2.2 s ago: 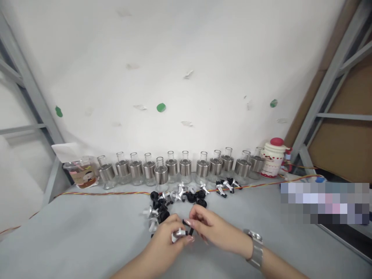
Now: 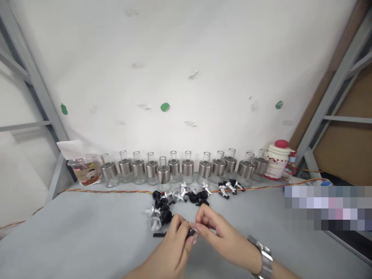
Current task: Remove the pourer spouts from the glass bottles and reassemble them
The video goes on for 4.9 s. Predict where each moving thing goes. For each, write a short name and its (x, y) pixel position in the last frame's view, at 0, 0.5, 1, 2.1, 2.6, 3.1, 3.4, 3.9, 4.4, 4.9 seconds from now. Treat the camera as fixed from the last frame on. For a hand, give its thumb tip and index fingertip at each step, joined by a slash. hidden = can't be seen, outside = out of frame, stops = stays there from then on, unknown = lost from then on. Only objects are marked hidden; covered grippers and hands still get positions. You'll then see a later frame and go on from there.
silver pourer spout with black stopper: (189, 234) (192, 233) (190, 239) (228, 183) (223, 188) stops
silver pourer spout: (153, 212) (153, 212) (153, 212) (153, 212) (156, 209) (159, 207) (160, 206) (163, 193) (182, 216) (185, 220)
black rubber stopper: (204, 203) (204, 203) (204, 203) (204, 203) (206, 204) (205, 202) (205, 202) (210, 194) (188, 229) (187, 226)
left hand: (193, 236)/(199, 238) (193, 230)/(203, 244) (188, 224)/(198, 234) (178, 212)/(180, 196) (164, 200)/(164, 199) (161, 205)/(156, 206) (159, 208)/(159, 202) (165, 193)/(162, 190) (181, 202)/(183, 213) (184, 211)/(192, 212)
right hand: (196, 222)/(199, 228) (195, 220)/(188, 212) unknown

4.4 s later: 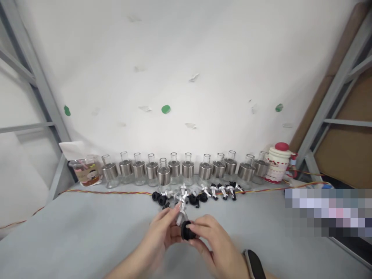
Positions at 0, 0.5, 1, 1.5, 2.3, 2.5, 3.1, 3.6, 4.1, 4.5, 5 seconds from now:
black rubber stopper: (187, 230) (186, 227) (189, 226) (190, 227) (191, 229) (192, 230) (185, 223) (185, 221) (186, 229) (186, 227) (185, 219)
left hand: (181, 204)/(182, 215) (184, 212)/(192, 214) (186, 215)/(194, 215) (185, 217)/(193, 217) (184, 223)/(190, 214) (185, 226)/(191, 213) (190, 229)/(188, 210) (187, 223)/(191, 217) (192, 233)/(196, 222) (191, 230)/(197, 225) (178, 212)/(188, 207)
right hand: (195, 240)/(187, 229) (192, 239)/(184, 234) (195, 238)/(190, 233) (193, 236)/(194, 236) (194, 239)/(197, 238) (193, 238)/(199, 242) (197, 239)/(200, 235) (199, 220)/(202, 235) (189, 223)/(191, 237) (199, 213)/(199, 239) (192, 223)/(197, 240)

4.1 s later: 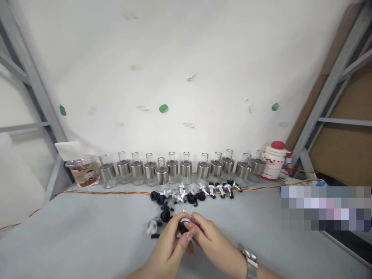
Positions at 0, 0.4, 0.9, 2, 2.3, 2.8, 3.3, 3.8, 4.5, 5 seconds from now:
silver pourer spout: (184, 219) (185, 219) (181, 216) (186, 224) (185, 224) (178, 217) (186, 216) (184, 227) (189, 228) (183, 218)
black rubber stopper: (184, 227) (182, 226) (182, 218) (188, 227) (187, 226) (183, 218) (192, 213) (190, 225) (195, 227) (193, 218)
left hand: (189, 231)/(194, 221) (188, 228)/(194, 224) (175, 211)/(186, 206) (188, 221)/(193, 214) (185, 221)/(191, 215) (181, 210)/(187, 206) (187, 223)/(189, 205) (183, 236)/(182, 237) (180, 234)/(181, 242) (180, 209)/(180, 232)
right hand: (187, 222)/(188, 235) (197, 211)/(196, 237) (190, 222)/(194, 238) (190, 230)/(190, 224) (191, 226)/(189, 222) (185, 236)/(191, 231) (192, 214)/(193, 227) (189, 222)/(196, 235) (189, 208)/(194, 229) (193, 222)/(191, 227)

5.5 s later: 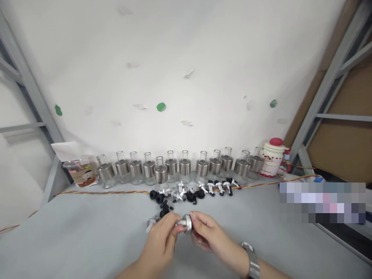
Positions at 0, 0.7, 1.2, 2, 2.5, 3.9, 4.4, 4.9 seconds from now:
silver pourer spout: (185, 222) (180, 222) (183, 215) (183, 213) (183, 216) (186, 222) (187, 225) (186, 230)
black rubber stopper: (192, 222) (183, 226) (185, 218) (184, 215) (184, 219) (187, 225) (188, 228) (186, 232)
left hand: (180, 225)/(182, 234) (185, 225)/(188, 223) (185, 217)/(188, 213) (186, 220)/(191, 211) (186, 221)/(192, 225) (186, 216)/(191, 230) (185, 218)/(195, 221) (184, 219)/(191, 228)
right hand: (190, 214)/(194, 231) (190, 215)/(190, 235) (191, 215)/(186, 207) (192, 212)/(181, 205) (192, 216)/(181, 210) (188, 215)/(184, 219) (188, 216)/(186, 222) (187, 219)/(187, 220)

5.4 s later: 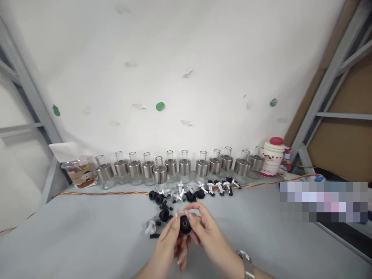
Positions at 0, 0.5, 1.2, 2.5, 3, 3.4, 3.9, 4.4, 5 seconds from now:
silver pourer spout: (185, 224) (190, 222) (184, 227) (159, 198) (162, 197) (164, 200) (186, 220) stops
black rubber stopper: (185, 225) (191, 217) (185, 229) (156, 198) (160, 198) (162, 202) (180, 226) hidden hidden
left hand: (178, 211)/(192, 218) (179, 209)/(199, 222) (187, 217)/(192, 218) (156, 193)/(157, 190) (157, 195)/(162, 188) (160, 197)/(166, 194) (193, 227)/(192, 218) (194, 229)/(195, 222) (194, 230)/(197, 224)
right hand: (189, 212)/(187, 211) (192, 206)/(185, 208) (185, 217)/(175, 213) (192, 217)/(180, 212) (172, 208)/(168, 207) (180, 209)/(175, 209) (196, 208)/(194, 205) (192, 212)/(197, 214) (195, 208)/(196, 218)

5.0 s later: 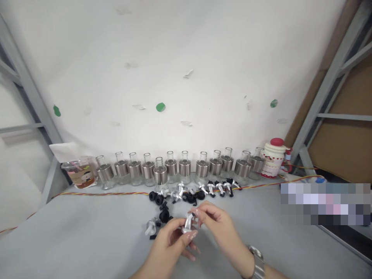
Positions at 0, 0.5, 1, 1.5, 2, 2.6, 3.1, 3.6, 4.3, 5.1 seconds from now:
silver pourer spout: (188, 223) (172, 206) (179, 216) (178, 215) (175, 216) (181, 225) (183, 228) (185, 227) (185, 232) (185, 238)
black rubber stopper: hidden hidden (174, 225) (173, 224) (171, 224) (174, 233) hidden hidden hidden hidden
black spout flip lever: (187, 224) (187, 224) (190, 222) (194, 219) (197, 217) (192, 222) (191, 226) (188, 232) (188, 231) (192, 234)
small black spout tip: (192, 214) (176, 196) (184, 206) (183, 205) (180, 205) hidden hidden hidden hidden hidden
left hand: (195, 232)/(197, 226) (178, 209)/(179, 203) (186, 221)/(189, 217) (183, 219)/(186, 216) (182, 217)/(182, 215) (190, 225)/(186, 226) (195, 232)/(188, 240) (189, 240)/(192, 229) (189, 241)/(199, 232) (189, 241)/(194, 237)
right hand: (195, 210)/(197, 220) (189, 220)/(184, 210) (192, 222)/(192, 225) (196, 222)/(202, 212) (198, 215)/(203, 220) (197, 215)/(201, 221) (193, 216)/(197, 226) (194, 222)/(196, 230) (192, 219)/(198, 231) (195, 223)/(203, 233)

